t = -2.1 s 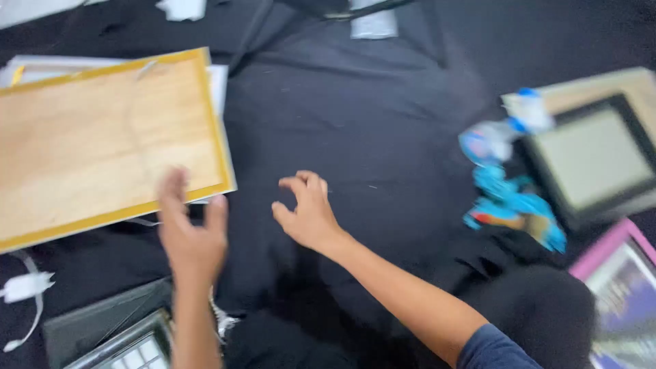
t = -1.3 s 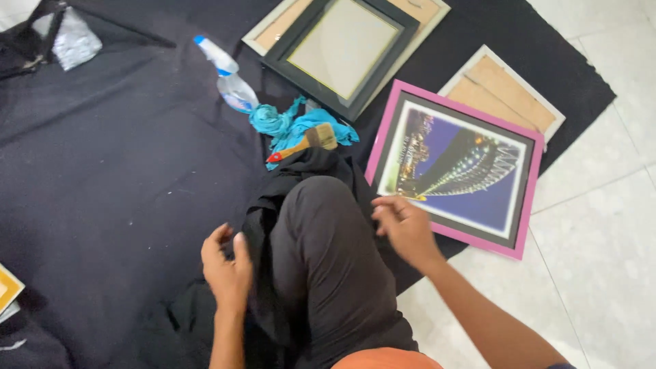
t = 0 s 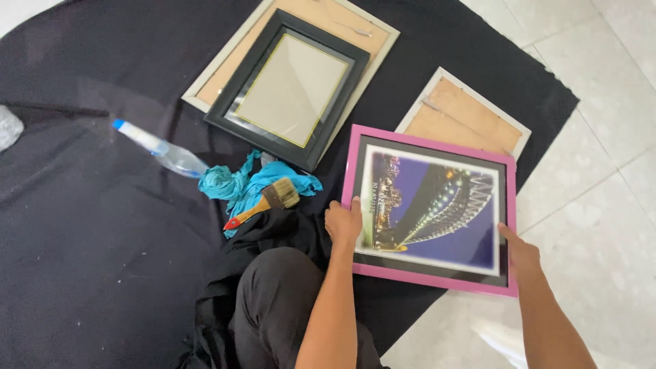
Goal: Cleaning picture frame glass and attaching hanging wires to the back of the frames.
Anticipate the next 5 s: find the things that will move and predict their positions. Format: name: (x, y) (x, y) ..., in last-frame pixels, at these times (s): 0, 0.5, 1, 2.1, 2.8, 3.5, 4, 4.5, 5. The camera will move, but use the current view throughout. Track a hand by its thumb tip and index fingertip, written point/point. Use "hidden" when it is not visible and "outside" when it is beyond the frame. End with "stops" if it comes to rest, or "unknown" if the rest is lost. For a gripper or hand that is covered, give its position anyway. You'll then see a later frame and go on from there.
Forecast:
pink picture frame with bridge print: (430, 210) (486, 200) (191, 219) (82, 274) (88, 263) (86, 268) (77, 270) (71, 275) (81, 267)
turquoise cleaning cloth: (251, 189) (251, 189) (251, 189) (251, 189) (251, 189) (216, 180) (229, 177) (236, 173) (211, 170)
left hand: (355, 199)/(342, 207) (381, 209)/(373, 200) (2, 331)/(24, 327) outside outside outside outside outside outside
right hand: (501, 225)/(516, 242) (550, 232)/(542, 234) unknown

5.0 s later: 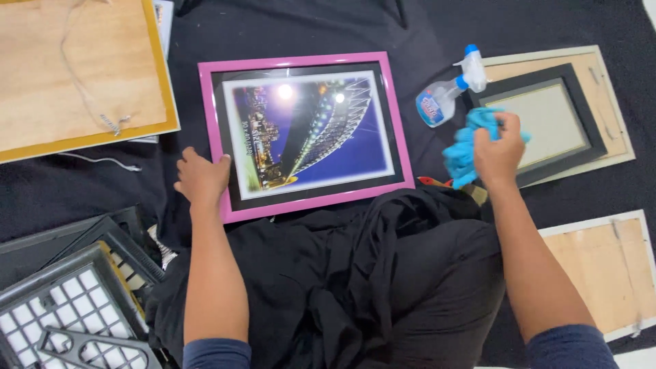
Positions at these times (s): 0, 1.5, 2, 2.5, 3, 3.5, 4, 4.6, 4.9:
turquoise cleaning cloth: (474, 146) (273, 104) (257, 77) (346, 56) (268, 152) (280, 175) (349, 164) (235, 58) (328, 46)
left hand: (222, 158)/(190, 151) (216, 164)/(203, 148) (219, 166)/(208, 150) (223, 163)/(212, 148) (219, 164)/(207, 148) (227, 165)/(213, 149) (222, 163)/(209, 148) stops
right hand: (482, 130)/(490, 121) (296, 142)/(297, 132) (225, 128)/(228, 110) (362, 99)/(369, 88) (325, 183)/(321, 175) (256, 209)/(256, 204) (389, 185)/(385, 179) (241, 110)/(239, 88) (335, 87)/(344, 67)

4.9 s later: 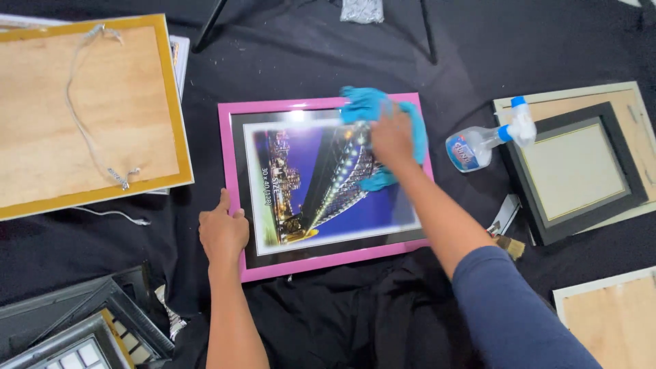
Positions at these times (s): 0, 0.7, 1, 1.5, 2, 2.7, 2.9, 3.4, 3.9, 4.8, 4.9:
pink picture frame with bridge print: (328, 184) (329, 180) (326, 184) (321, 184) (325, 183) (355, 176) (370, 237) (341, 189) (325, 180) stops
turquoise cleaning cloth: (381, 123) (513, 240) (498, 236) stops
left hand: (237, 212)/(225, 195) (236, 205)/(215, 205) (233, 206)/(217, 214) (229, 201)/(215, 215) (215, 196)/(221, 214) (143, 290)/(172, 203) (128, 245)/(185, 199) (187, 211)/(198, 210) (202, 196)/(205, 195) (222, 199)/(205, 190) (227, 198)/(208, 187)
right hand: (365, 126)/(375, 105) (464, 232)/(468, 226) (400, 190)/(422, 179) (407, 173)/(430, 175) (415, 165)/(425, 174) (534, 146)/(498, 145) (529, 168)/(511, 171) (481, 173)/(464, 138) (440, 158)/(436, 128) (416, 145)/(422, 133) (417, 139)/(423, 129)

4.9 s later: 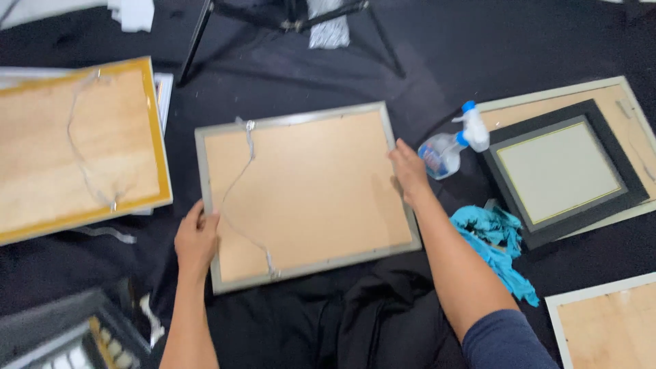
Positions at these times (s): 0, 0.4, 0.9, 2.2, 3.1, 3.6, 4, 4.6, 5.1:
pink picture frame with bridge print: (306, 194) (305, 179) stops
left hand: (215, 212)/(202, 205) (242, 240)/(241, 234) (268, 260)/(262, 259) (271, 262)/(263, 267) (273, 265)/(267, 263) (267, 262)/(266, 262) (263, 259)/(263, 255) (268, 260)/(270, 254) (269, 259)/(269, 260)
right hand: (391, 150)/(401, 141) (330, 191)/(329, 171) (287, 261)/(278, 251) (279, 263)/(276, 261) (279, 262)/(277, 259) (279, 261)/(279, 262) (285, 251)/(282, 244) (281, 254)/(279, 254) (283, 253)/(279, 251)

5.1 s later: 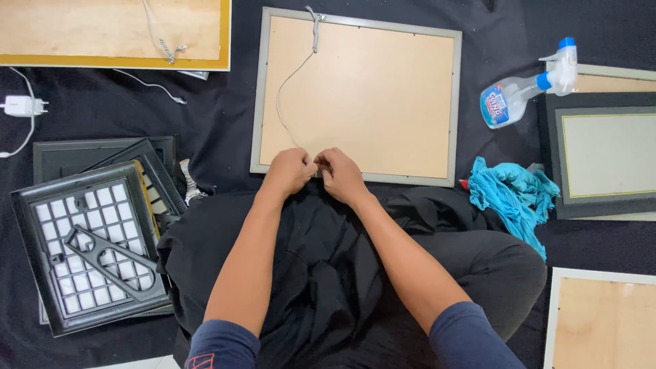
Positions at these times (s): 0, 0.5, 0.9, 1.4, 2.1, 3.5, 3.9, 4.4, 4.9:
gray hanging wire of the pink frame: (278, 96) (278, 95) (281, 92) (286, 87) (286, 86) (278, 91) (279, 90) (282, 88) (285, 86)
right hand: (320, 165)/(318, 163) (319, 170)/(316, 165) (314, 172)/(315, 166) (314, 172)/(315, 167) (317, 170)/(315, 167) (310, 175)/(317, 170) (307, 173)/(315, 169) (314, 169)/(315, 168) (315, 173)/(316, 169)

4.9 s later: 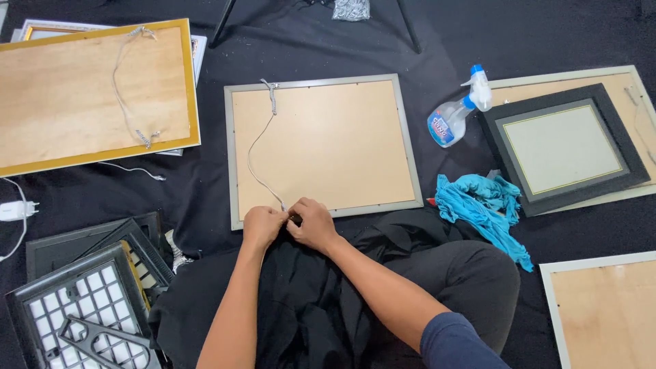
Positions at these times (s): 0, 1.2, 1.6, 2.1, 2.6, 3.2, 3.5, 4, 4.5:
gray hanging wire of the pink frame: (250, 151) (254, 150) (249, 152) (250, 154) (256, 152) (264, 156) stops
left hand: (288, 217)/(278, 222) (292, 218)/(278, 222) (279, 208)/(277, 219) (281, 209)/(280, 214) (288, 212)/(287, 212) (290, 219)/(289, 218) (289, 215)/(286, 221) (287, 212)/(288, 213) (289, 213)/(286, 214)
right hand: (289, 221)/(290, 216) (290, 217)/(291, 216) (292, 214)/(293, 213) (291, 215)/(292, 210) (295, 214)/(298, 216) (295, 212)/(299, 220) stops

